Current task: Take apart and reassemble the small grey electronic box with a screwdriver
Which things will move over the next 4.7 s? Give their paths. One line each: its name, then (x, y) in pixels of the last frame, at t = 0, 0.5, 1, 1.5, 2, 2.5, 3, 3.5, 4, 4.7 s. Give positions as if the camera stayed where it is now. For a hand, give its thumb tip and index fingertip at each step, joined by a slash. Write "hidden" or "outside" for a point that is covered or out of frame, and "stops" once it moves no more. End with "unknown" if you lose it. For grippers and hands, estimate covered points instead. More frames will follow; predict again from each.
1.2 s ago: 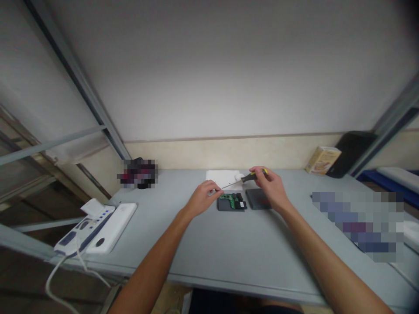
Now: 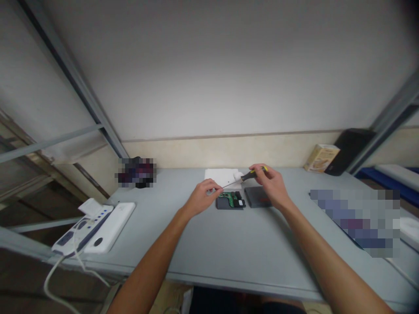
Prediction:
black and yellow screwdriver: (248, 175) (247, 177) (245, 174) (244, 175) (257, 174) (247, 179) (246, 180) (244, 180) (242, 181) (241, 182)
left hand: (223, 190)/(223, 193) (223, 190)/(224, 192) (225, 189)/(225, 194) (230, 194)/(228, 196) (238, 210)/(234, 187) (237, 208)/(237, 191) (236, 210)/(237, 192) (237, 209)/(236, 193) (237, 209)/(236, 194) (237, 209)/(236, 199)
right hand: (254, 167)/(249, 170) (253, 167)/(248, 171) (253, 167)/(251, 163) (249, 169)/(249, 160) (261, 165)/(260, 159) (248, 173)/(247, 166) (247, 174)/(246, 168) (246, 175)/(244, 168) (243, 176)/(243, 169) (241, 178)/(240, 169)

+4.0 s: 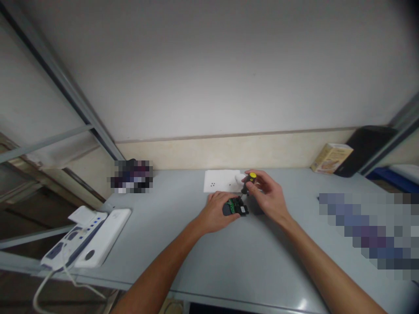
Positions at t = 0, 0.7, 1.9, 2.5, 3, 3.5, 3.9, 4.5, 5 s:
left hand: (239, 216)/(238, 199) (240, 216)/(238, 205) (239, 216)/(238, 207) (240, 216)/(238, 208) (240, 216)/(237, 208) (241, 216)/(238, 207) (241, 216)/(239, 206) (239, 215)/(235, 207) (239, 214)/(235, 203)
right hand: (246, 182)/(246, 174) (244, 184)/(243, 174) (243, 183)/(243, 175) (242, 180)/(249, 177) (246, 171)/(245, 176) (245, 172)/(243, 177) (253, 166)/(239, 170) (249, 171)/(245, 174) (251, 168)/(245, 173)

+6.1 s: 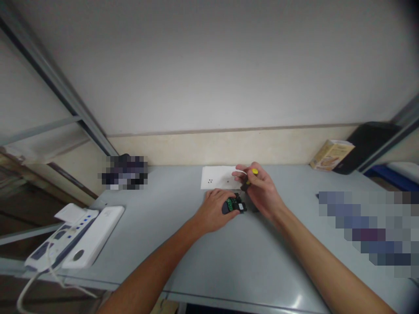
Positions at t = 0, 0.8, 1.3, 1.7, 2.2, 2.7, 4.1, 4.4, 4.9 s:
right hand: (248, 171)/(249, 174) (259, 161)/(248, 167) (258, 163)/(251, 171) (252, 172)/(255, 177) (251, 173)/(253, 174) (257, 165)/(255, 173) stops

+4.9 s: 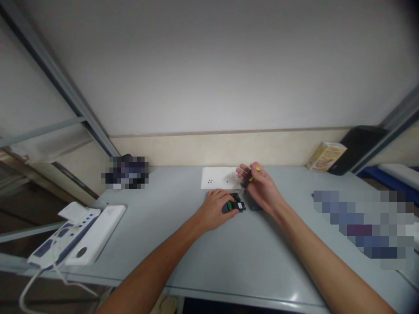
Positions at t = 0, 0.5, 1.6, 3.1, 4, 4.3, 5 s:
black and yellow screwdriver: (246, 181) (247, 180) (245, 181) (248, 184) (248, 184) (244, 181) (239, 175)
right hand: (253, 166)/(252, 169) (256, 164)/(252, 168) (254, 168)/(249, 169) (257, 163)/(254, 172) (247, 169)/(246, 168) (243, 170)/(244, 170) (243, 171)/(243, 168)

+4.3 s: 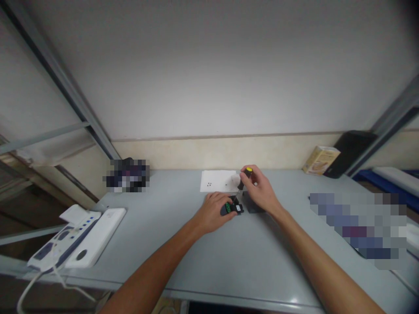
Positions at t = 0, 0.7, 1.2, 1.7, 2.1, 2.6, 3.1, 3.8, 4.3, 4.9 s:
black and yellow screwdriver: (242, 183) (237, 177) (241, 177) (238, 178) (239, 179) (239, 180) (240, 181) (236, 184) stops
left hand: (237, 213)/(235, 206) (236, 213)/(237, 205) (237, 212)/(238, 204) (218, 189)/(219, 190) (216, 190)/(219, 191) (218, 192)/(221, 194) (212, 183)/(218, 184) (218, 190)/(220, 199) (218, 191)/(220, 200) (221, 194)/(220, 202)
right hand: (241, 173)/(242, 172) (241, 174)/(241, 170) (244, 172)/(244, 170) (245, 171)/(244, 170) (245, 171)/(243, 171) (244, 171)/(243, 171) (247, 170)/(245, 170) (239, 176)/(239, 176) (239, 176)/(238, 177) (236, 179)/(233, 174)

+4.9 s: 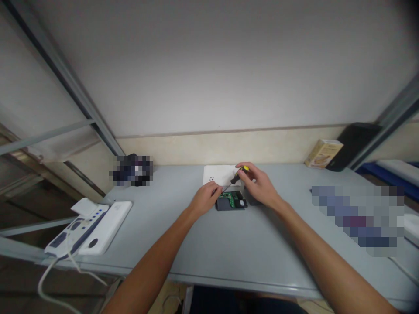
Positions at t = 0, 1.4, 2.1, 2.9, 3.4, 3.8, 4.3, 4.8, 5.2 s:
right hand: (238, 172)/(235, 168) (239, 158)/(226, 162) (234, 164)/(229, 165) (238, 158)/(230, 163) (229, 168)/(231, 170) (234, 166)/(239, 168) (238, 165)/(237, 167) (237, 163)/(234, 164) (237, 162)/(232, 162)

